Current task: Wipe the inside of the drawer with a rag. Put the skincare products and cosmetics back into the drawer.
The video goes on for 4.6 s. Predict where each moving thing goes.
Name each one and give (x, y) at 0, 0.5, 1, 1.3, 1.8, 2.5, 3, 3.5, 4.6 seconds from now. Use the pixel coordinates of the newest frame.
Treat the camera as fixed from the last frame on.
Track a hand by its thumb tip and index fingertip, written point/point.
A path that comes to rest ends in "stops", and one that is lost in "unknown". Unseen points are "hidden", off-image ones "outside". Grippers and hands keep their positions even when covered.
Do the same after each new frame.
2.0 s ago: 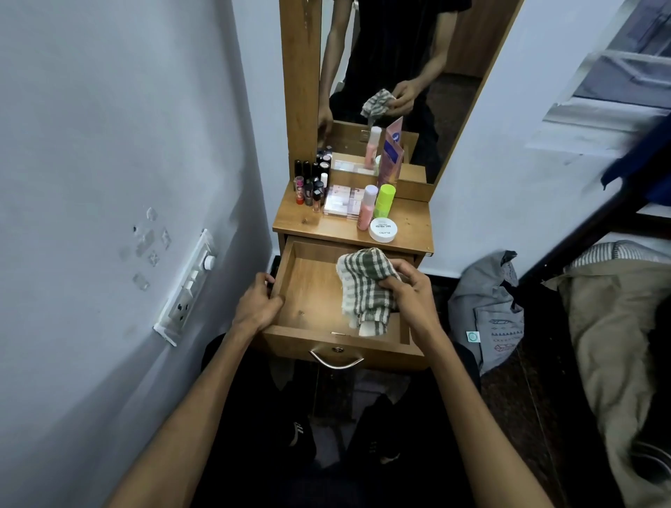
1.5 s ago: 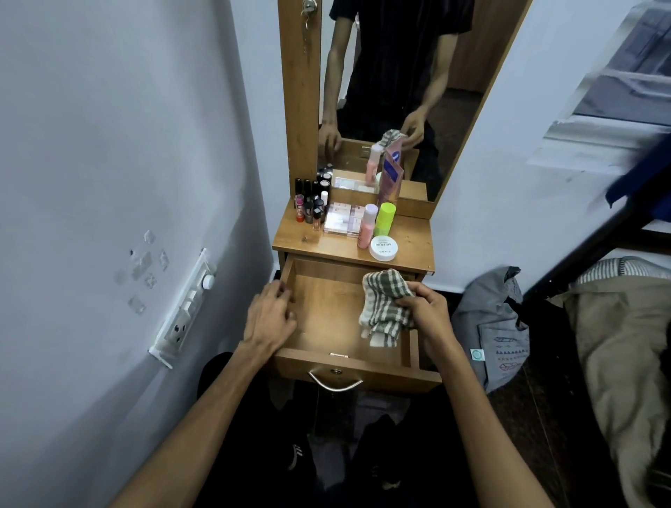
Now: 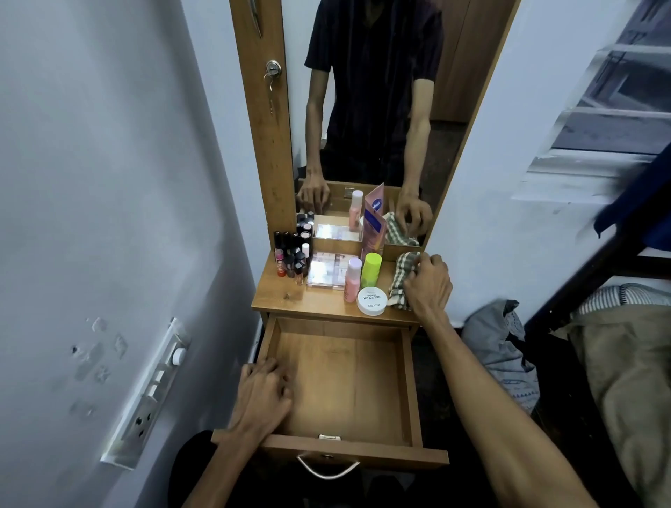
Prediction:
small brown nail polish: (299, 273) (299, 273) (299, 273) (299, 273) (299, 275) (300, 277) (293, 338) (280, 331) (280, 335)
left hand: (283, 392)/(287, 387) (283, 392)/(286, 388) (283, 391)/(285, 388) (283, 391)/(285, 390) (282, 391)/(287, 388) (280, 389)/(289, 382) (276, 383)/(284, 374) (278, 383)/(281, 380) (278, 384)/(284, 381)
right hand: (415, 277)/(419, 263) (404, 290)/(401, 260) (414, 271)/(409, 257) (358, 283)/(354, 280) (296, 272)/(299, 264) (294, 276)/(302, 275) (292, 346)/(290, 338) (284, 342)/(281, 330) (290, 345)/(286, 343)

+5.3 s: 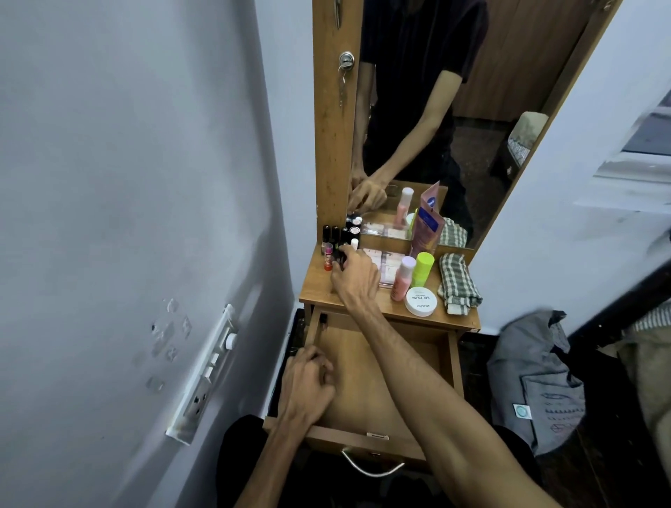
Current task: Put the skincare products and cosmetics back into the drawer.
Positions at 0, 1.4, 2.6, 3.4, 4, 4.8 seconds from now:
dark mauve nail polish: (339, 258) (331, 324) stops
red bottle with pink cap: (327, 258) (327, 258) (329, 256) (334, 251) (333, 260) (329, 330)
left hand: (326, 378)/(333, 372) (325, 375)/(330, 372) (325, 384)/(331, 379) (326, 377)/(333, 373) (325, 376)/(332, 372) (324, 373)/(322, 345)
right hand: (336, 262)/(343, 245) (328, 329)/(333, 319) (330, 267)/(334, 263) (329, 254)/(336, 240) (330, 262)/(334, 256) (325, 335)/(328, 330)

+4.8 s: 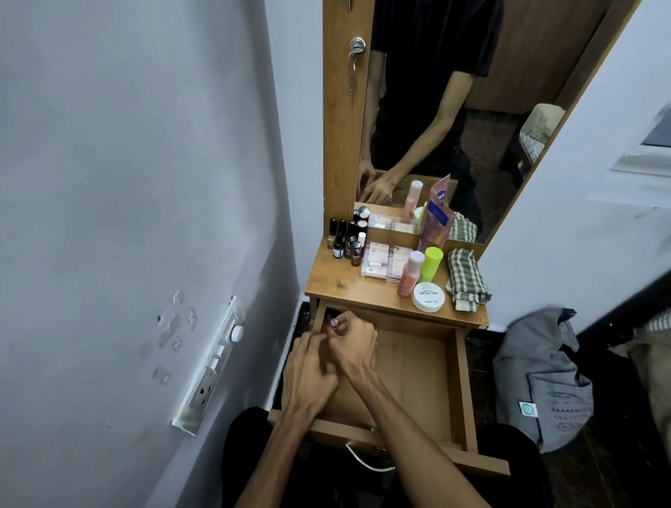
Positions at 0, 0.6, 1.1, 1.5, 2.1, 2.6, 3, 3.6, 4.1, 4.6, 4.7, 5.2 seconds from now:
dark glittery nail polish: (356, 255) (356, 255) (356, 255) (356, 255) (357, 248) (346, 308) (339, 326) (325, 333) stops
left hand: (329, 366)/(327, 338) (330, 367)/(328, 340) (330, 367)/(329, 342) (329, 370)/(326, 343) (329, 369)/(328, 342) (329, 369)/(324, 344) (323, 353)/(323, 333) (327, 337)/(328, 323) (325, 335)/(324, 324) (325, 340)/(323, 332) stops
right hand: (330, 328)/(333, 323) (329, 335)/(336, 316) (337, 331)/(341, 321) (339, 297)/(343, 298) (351, 245)/(363, 246) (338, 312)/(347, 309) (335, 331)/(339, 329) (337, 345)/(332, 337) (343, 334)/(341, 329) (348, 241)/(354, 227) (350, 243)/(355, 230) (342, 256)/(351, 247)

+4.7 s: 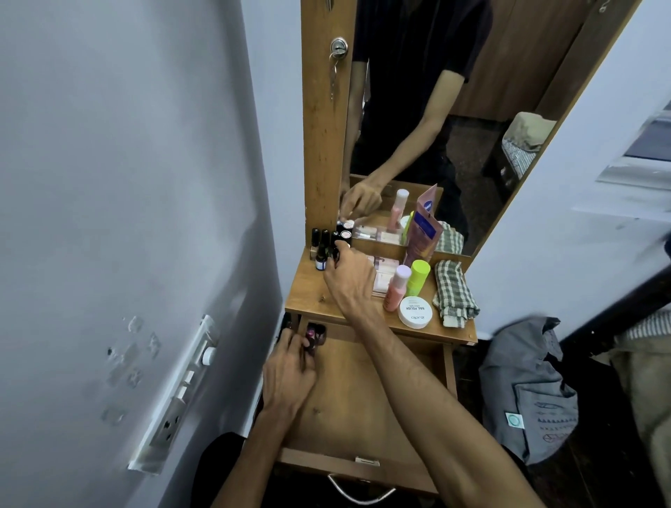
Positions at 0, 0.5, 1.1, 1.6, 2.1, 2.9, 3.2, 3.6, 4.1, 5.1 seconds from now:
bronze nail polish with black cap: (334, 253) (329, 265) (326, 343) (320, 345) stops
nail polish with white cap: (343, 255) (343, 255) (343, 255) (343, 255) (342, 254) (330, 287) (341, 334) (341, 334) (327, 337) (327, 337)
right hand: (333, 256)/(338, 241) (324, 270)/(334, 261) (325, 350)/(328, 340) (326, 358)/(324, 342) (342, 256)/(351, 246) (328, 286)/(331, 286) (338, 333)/(341, 332) (336, 332)/(340, 333) (332, 340)/(331, 334) (341, 245)/(349, 232)

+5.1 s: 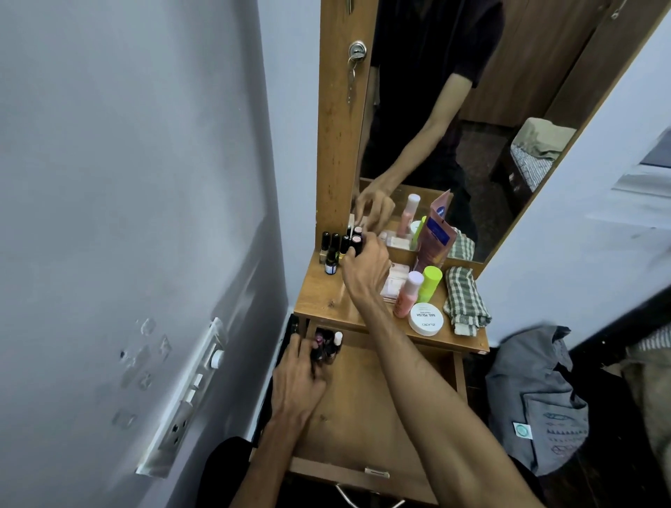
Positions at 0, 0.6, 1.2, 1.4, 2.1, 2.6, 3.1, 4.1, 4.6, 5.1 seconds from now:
black lipstick with pink top: (356, 244) (357, 247) (358, 339) (357, 346) (348, 340) stops
yellow nail polish with black cap: (344, 248) (344, 248) (344, 248) (344, 248) (344, 248) (344, 248) (346, 243) (348, 357) (339, 354) (340, 355)
right hand: (352, 249)/(361, 236) (351, 247)/(363, 241) (351, 338)/(360, 328) (350, 349)/(357, 336) (347, 355)/(354, 336) (344, 267)/(345, 260) (345, 240)/(350, 234) (352, 343)/(358, 349) (339, 339)/(348, 350) (342, 307)/(346, 310)

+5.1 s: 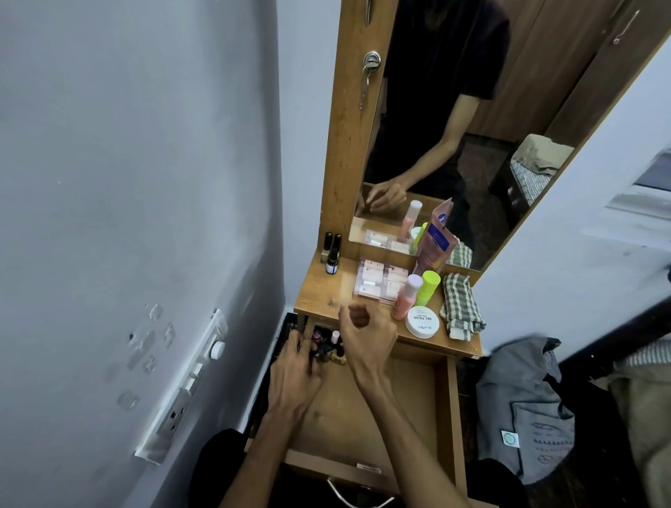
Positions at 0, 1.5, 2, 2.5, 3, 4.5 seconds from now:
blue nail polish with black cap: (332, 263) (338, 365) (334, 365) (335, 364) (335, 364) hidden
green nail polish with black cap: (337, 243) (337, 243) (337, 243) (337, 243) (336, 239) (329, 372)
right hand: (342, 306)/(346, 309) (335, 355)/(342, 355) (332, 364)/(340, 359) (341, 316)/(343, 315) (333, 240)/(335, 231) (329, 365)/(338, 366)

